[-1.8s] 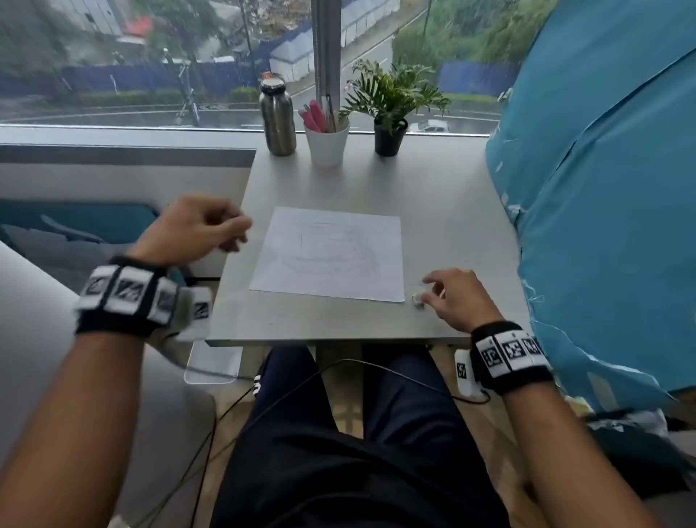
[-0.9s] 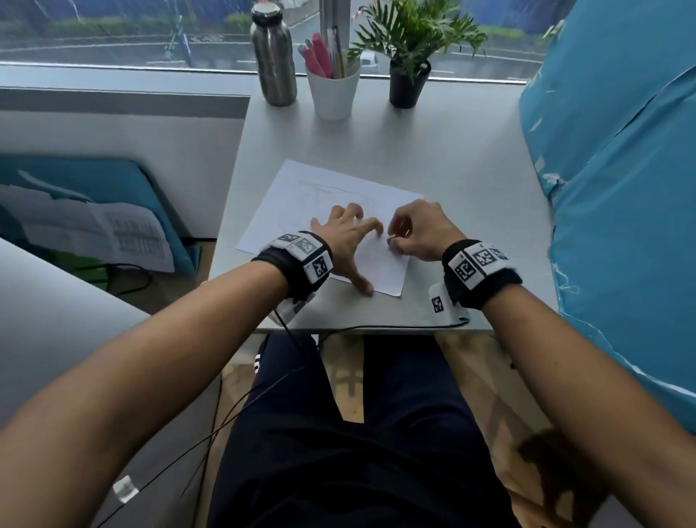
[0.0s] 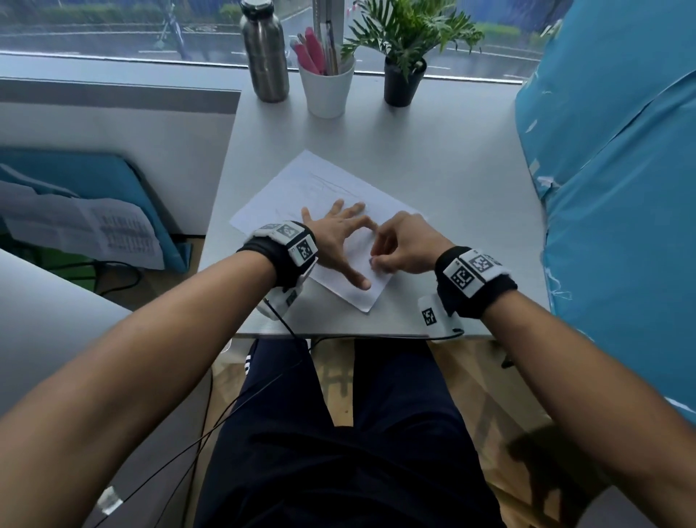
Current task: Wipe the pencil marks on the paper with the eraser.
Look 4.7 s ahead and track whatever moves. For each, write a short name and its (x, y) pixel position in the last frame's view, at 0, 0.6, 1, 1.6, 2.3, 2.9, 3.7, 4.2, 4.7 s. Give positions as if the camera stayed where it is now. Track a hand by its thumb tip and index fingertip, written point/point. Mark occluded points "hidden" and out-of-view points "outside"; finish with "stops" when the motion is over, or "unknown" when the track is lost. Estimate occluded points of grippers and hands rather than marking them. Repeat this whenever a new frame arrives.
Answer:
white paper with pencil sketch: (332, 226) (335, 216) stops
small white eraser: (372, 259) (365, 230) (360, 230) (361, 227) (358, 231) (355, 234) (336, 259) (355, 238) (355, 235)
left hand: (366, 291)/(377, 231) (339, 293)/(358, 223) (336, 291)/(358, 219) (336, 292)/(359, 219) (341, 294)/(358, 217) (330, 298)/(355, 219) (331, 299)/(355, 219) (336, 298)/(356, 218) (340, 298)/(356, 217)
right hand: (377, 262)/(377, 259) (366, 233)/(367, 229) (361, 234)/(359, 228) (364, 233)/(363, 228) (348, 256)/(349, 255) (358, 238)/(359, 236) (341, 264)/(345, 263) (358, 242)/(360, 240) (358, 239)/(362, 239)

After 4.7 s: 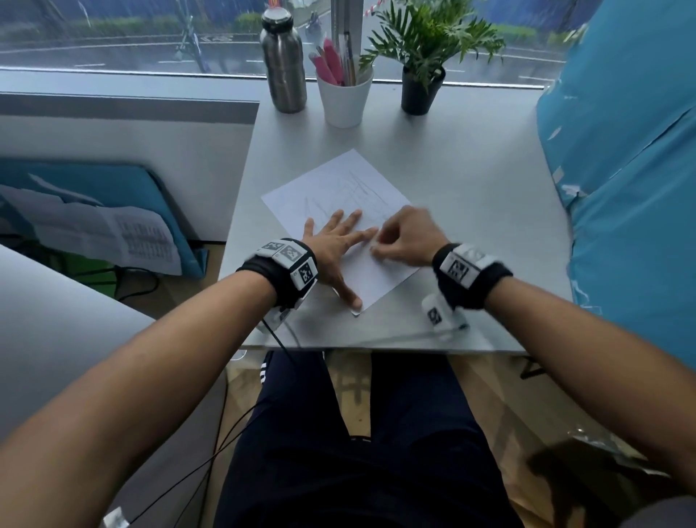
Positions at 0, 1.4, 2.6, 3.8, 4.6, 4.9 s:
small white eraser: (373, 247) (377, 238) (374, 231) (347, 255) (393, 225) (394, 228)
left hand: (357, 311)/(373, 228) (365, 309)/(368, 219) (366, 309)/(364, 217) (370, 309)/(355, 212) (365, 316)/(372, 221) (363, 316)/(374, 223)
right hand: (376, 251)/(380, 250) (377, 241)/(382, 243) (373, 235)/(379, 236) (354, 259)/(359, 262) (393, 226)/(398, 225) (392, 234)/(396, 232)

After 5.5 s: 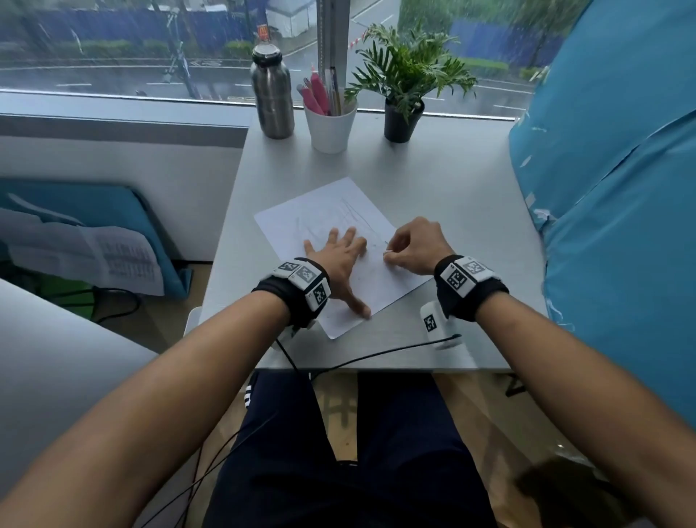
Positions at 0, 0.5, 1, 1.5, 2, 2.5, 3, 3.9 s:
small white eraser: (387, 254) (366, 275) (378, 258) (369, 271) (385, 262) (364, 277) (368, 261) (349, 279)
left hand: (369, 320)/(363, 253) (361, 322)/(368, 241) (358, 324)/(368, 244) (355, 325)/(373, 244) (352, 312)/(365, 262) (359, 321)/(366, 242) (356, 323)/(366, 244) (358, 323)/(357, 235)
right hand: (387, 256)/(390, 253) (369, 277)/(372, 277) (380, 259)/(381, 258) (371, 276)/(374, 272) (386, 263)/(386, 262) (367, 280)/(365, 279) (371, 264)/(373, 262) (354, 280)/(349, 280)

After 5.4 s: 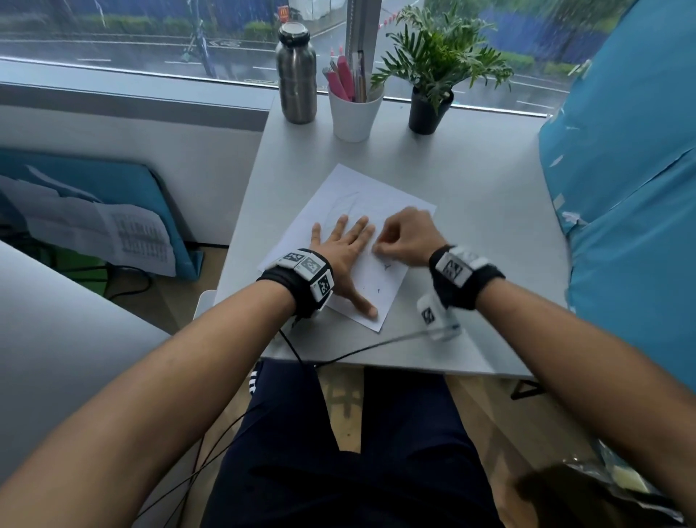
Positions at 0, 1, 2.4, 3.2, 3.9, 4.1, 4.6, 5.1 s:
small white eraser: (375, 247) hidden hidden (405, 234) (400, 233) (375, 260) (393, 238) (393, 243)
left hand: (377, 317)/(371, 224) (357, 311)/(366, 224) (354, 314)/(359, 219) (352, 300)/(363, 225) (374, 312)/(393, 230) (373, 314)/(389, 227) (368, 313)/(388, 227) (364, 315)/(389, 229)
right hand: (380, 249)/(384, 249) (368, 258)/(370, 260) (362, 246)/(364, 249) (409, 237)/(411, 235) (403, 231)/(407, 232) (385, 265)/(383, 264) (397, 240)/(398, 242) (396, 244)/(400, 246)

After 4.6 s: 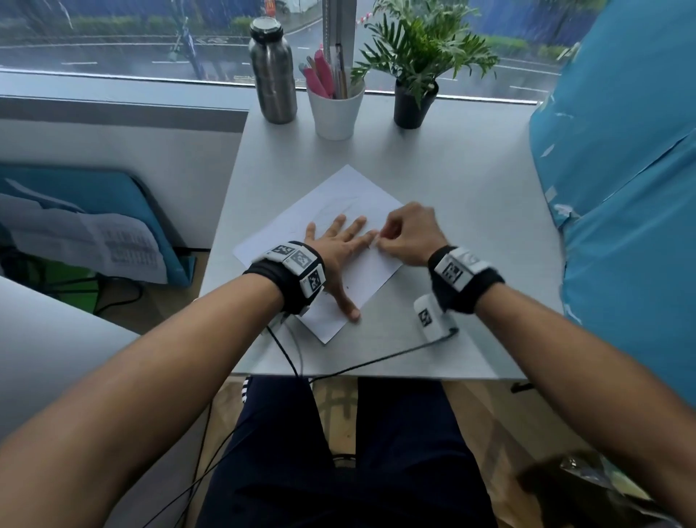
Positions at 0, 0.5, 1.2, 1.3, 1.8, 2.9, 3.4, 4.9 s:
white paper with pencil sketch: (336, 246) (337, 248) (337, 248) (336, 248) (337, 250) (350, 261) (355, 253) (356, 253)
left hand: (355, 321)/(374, 230) (351, 323)/(375, 232) (351, 325)/(375, 234) (351, 325)/(375, 233) (349, 324)/(368, 228) (349, 302)/(344, 239) (338, 312)/(355, 229) (338, 311)/(359, 224)
right hand: (382, 243)/(385, 245) (382, 248)/(387, 249) (395, 238)/(398, 239) (380, 257)/(380, 257) (388, 238)/(393, 238) (381, 240)/(376, 241) (375, 236)/(377, 234) (358, 261)/(360, 266)

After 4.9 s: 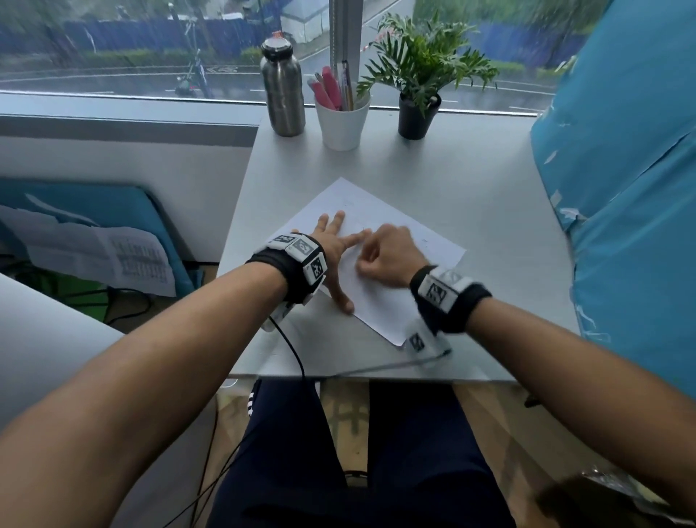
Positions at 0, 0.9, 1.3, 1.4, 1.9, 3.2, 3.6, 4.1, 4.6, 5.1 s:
left hand: (347, 313)/(367, 229) (349, 313)/(369, 228) (347, 314)/(367, 228) (347, 314)/(367, 228) (348, 313)/(368, 229) (347, 313)/(379, 230) stops
right hand: (366, 264)/(368, 268) (381, 239)/(384, 240) (371, 262)/(373, 267) (367, 273)/(371, 279) (384, 242)/(385, 246) (393, 240)/(395, 244) (380, 262)/(379, 266) (386, 260)/(388, 263) (375, 280)/(376, 282) (389, 261)/(390, 262)

